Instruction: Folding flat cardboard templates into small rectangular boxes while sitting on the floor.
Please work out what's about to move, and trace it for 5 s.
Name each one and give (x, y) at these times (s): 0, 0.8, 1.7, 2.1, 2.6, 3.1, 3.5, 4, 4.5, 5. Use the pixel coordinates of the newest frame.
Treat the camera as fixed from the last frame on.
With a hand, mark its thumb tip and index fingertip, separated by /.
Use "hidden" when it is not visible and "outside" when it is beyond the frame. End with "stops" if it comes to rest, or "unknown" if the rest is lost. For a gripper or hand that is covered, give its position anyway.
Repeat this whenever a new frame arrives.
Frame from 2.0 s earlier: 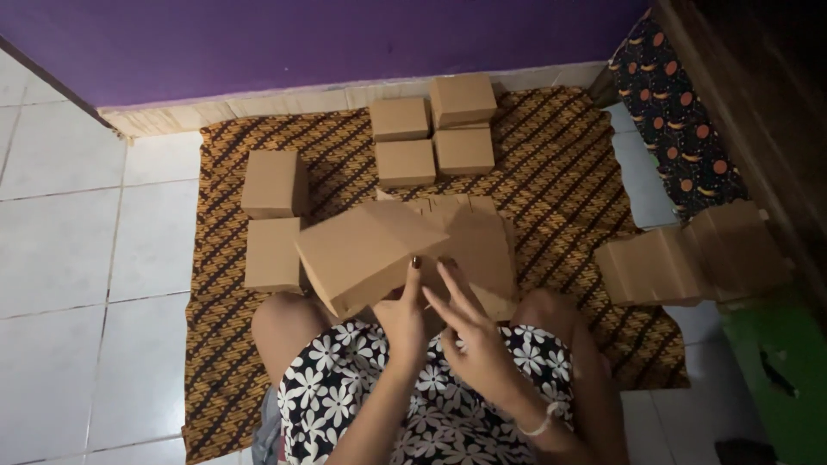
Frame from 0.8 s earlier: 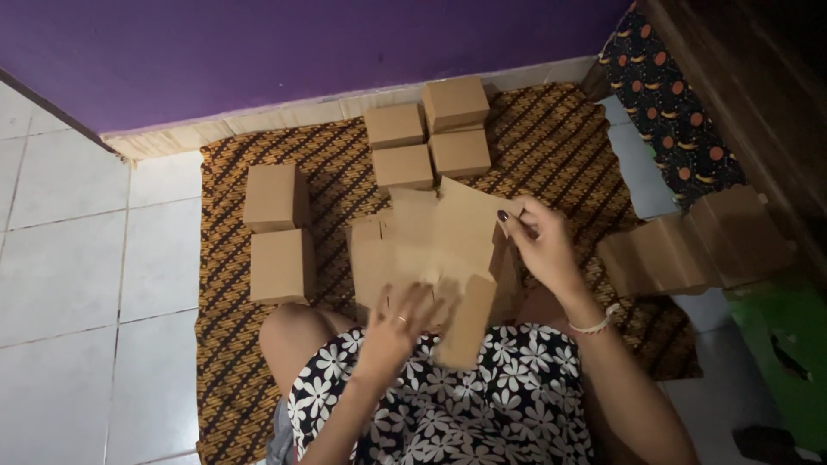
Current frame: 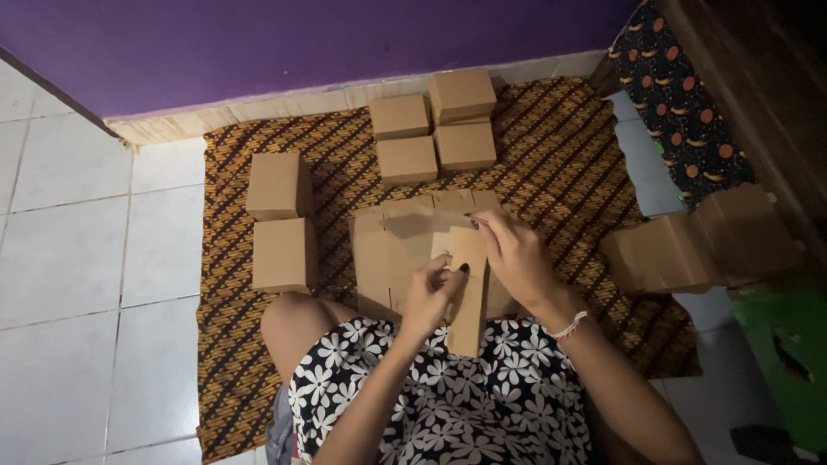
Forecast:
left hand: (466, 274)/(463, 271) (479, 275)/(482, 281) (465, 284)/(466, 267) (463, 285)/(462, 263) stops
right hand: (479, 225)/(476, 219) (474, 246)/(468, 241) (471, 251)/(469, 245) (468, 244)/(471, 243) (463, 238)/(472, 238) (469, 243)/(472, 239) (473, 247)/(477, 245) (473, 244)/(479, 242) stops

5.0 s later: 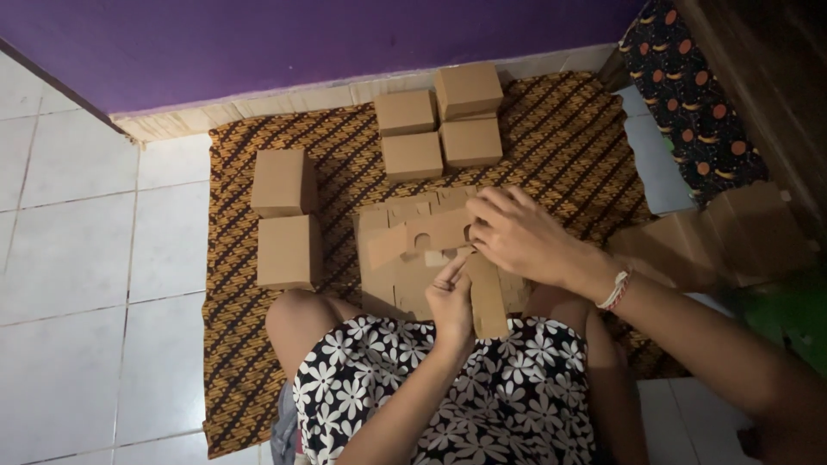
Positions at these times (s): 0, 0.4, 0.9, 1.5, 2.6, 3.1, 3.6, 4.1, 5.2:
brown cardboard box template: (451, 258) (453, 258) (452, 258) (449, 254) (448, 255) (448, 252) (444, 252) (427, 250) (461, 279)
left hand: (472, 275)/(468, 256) (472, 276)/(469, 262) (472, 276)/(464, 257) (469, 268)/(466, 255) (468, 264)/(461, 252) (466, 263)/(457, 249) (459, 265)/(452, 245) (442, 253)/(448, 254) (412, 255)/(423, 239)
right hand: (478, 240)/(487, 231) (480, 242)/(486, 236) (482, 240)/(489, 239) (479, 237)/(481, 239) (472, 236)/(479, 238) (461, 233)/(468, 233) (470, 240)/(473, 243) (482, 264)/(459, 256) (512, 250)/(502, 222)

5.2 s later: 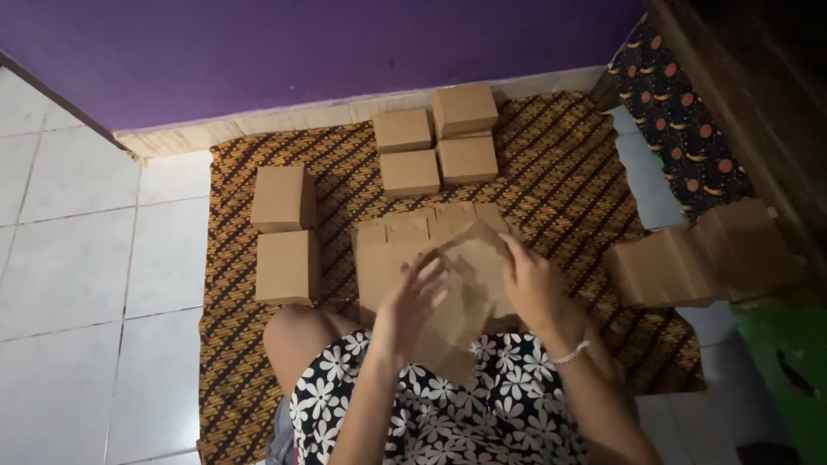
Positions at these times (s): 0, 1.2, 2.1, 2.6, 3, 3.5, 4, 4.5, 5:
brown cardboard box template: (459, 291) (435, 291) (467, 278) (463, 281) (460, 283) (467, 275) stops
left hand: (410, 266)/(422, 250) (377, 296)/(378, 262) (394, 260)/(428, 275) (419, 268)/(421, 284) (442, 282)/(442, 267) (457, 275)/(453, 264) stops
right hand: (509, 262)/(500, 234) (471, 263)/(465, 223) (498, 243)/(492, 246) (486, 256)/(480, 261) (474, 261)/(472, 263) (478, 257)/(479, 256) stops

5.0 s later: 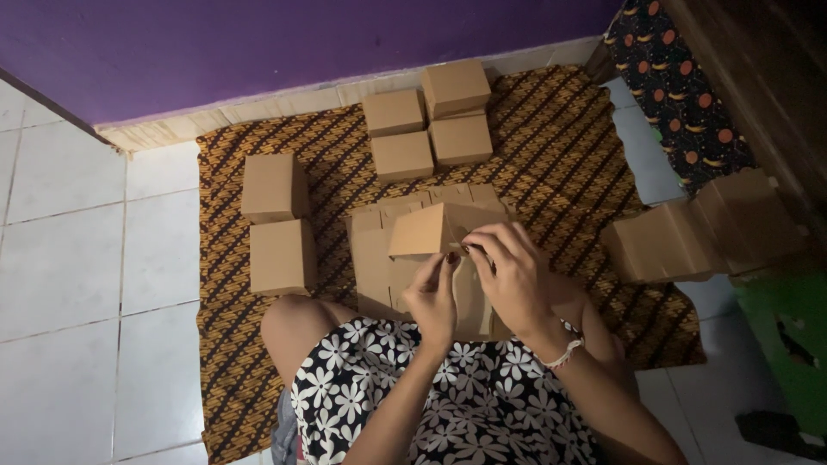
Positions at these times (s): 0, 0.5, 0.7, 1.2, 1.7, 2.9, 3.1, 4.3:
brown cardboard box template: (459, 264) (461, 263) (461, 263) (460, 265) (459, 263) (467, 275) (462, 271) (448, 251)
left hand: (449, 261)/(447, 251) (450, 260)/(445, 246) (451, 259)/(445, 243) (451, 263)/(443, 248) (448, 261)/(441, 249) (453, 265)/(445, 248) (447, 258)/(439, 248) (432, 259)/(423, 246)
right hand: (470, 246)/(468, 243) (469, 245)/(467, 244) (470, 246)/(467, 245) (466, 245)/(465, 246) (459, 249)/(461, 247) (462, 239)/(470, 248) (454, 246)/(464, 249) (446, 274)/(442, 259)

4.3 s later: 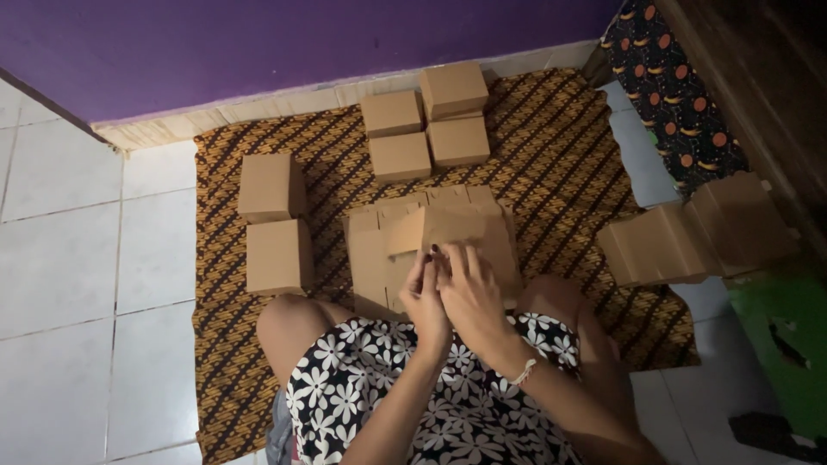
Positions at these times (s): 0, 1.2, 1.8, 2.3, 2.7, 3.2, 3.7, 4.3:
brown cardboard box template: (446, 252) (424, 275) (424, 275) (424, 298) (421, 300) (418, 298) (425, 280) (435, 273)
left hand: (430, 260)/(422, 247) (477, 321)/(472, 325) (424, 261)/(428, 263) (443, 267)/(429, 251) (428, 262)/(423, 260) (434, 255)/(428, 254) (451, 274)/(446, 273) (467, 291)/(444, 278)
right hand: (444, 275)/(440, 260) (452, 268)/(476, 207) (454, 293)/(475, 227) (480, 267)/(458, 247) (485, 266)/(471, 260) (476, 272)/(452, 271) (460, 274)/(459, 264) (470, 256)/(473, 255)

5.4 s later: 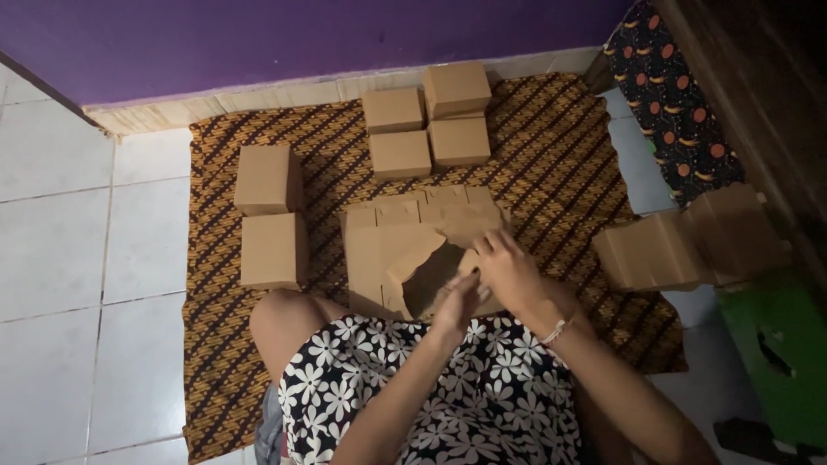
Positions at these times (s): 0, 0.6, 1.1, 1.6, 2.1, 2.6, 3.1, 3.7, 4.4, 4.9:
brown cardboard box template: (446, 269) (453, 272) (456, 264) (453, 259) (445, 255) stops
left hand: (477, 270)/(476, 273) (471, 270)/(472, 261) (479, 265)/(477, 257) (477, 250)/(476, 243) (472, 242)/(468, 236) (468, 240)/(462, 232) (467, 239)/(458, 233) (463, 241)/(456, 232) (461, 244)/(446, 232) (455, 244)/(444, 227)
right hand: (483, 252)/(482, 246) (477, 256)/(479, 260) (483, 246)/(483, 241) (479, 222)/(489, 227) (475, 220)/(482, 223) (470, 213)/(475, 218) (467, 213)/(474, 217) (462, 220)/(469, 223) (461, 228)/(465, 226) (459, 234)/(467, 230)

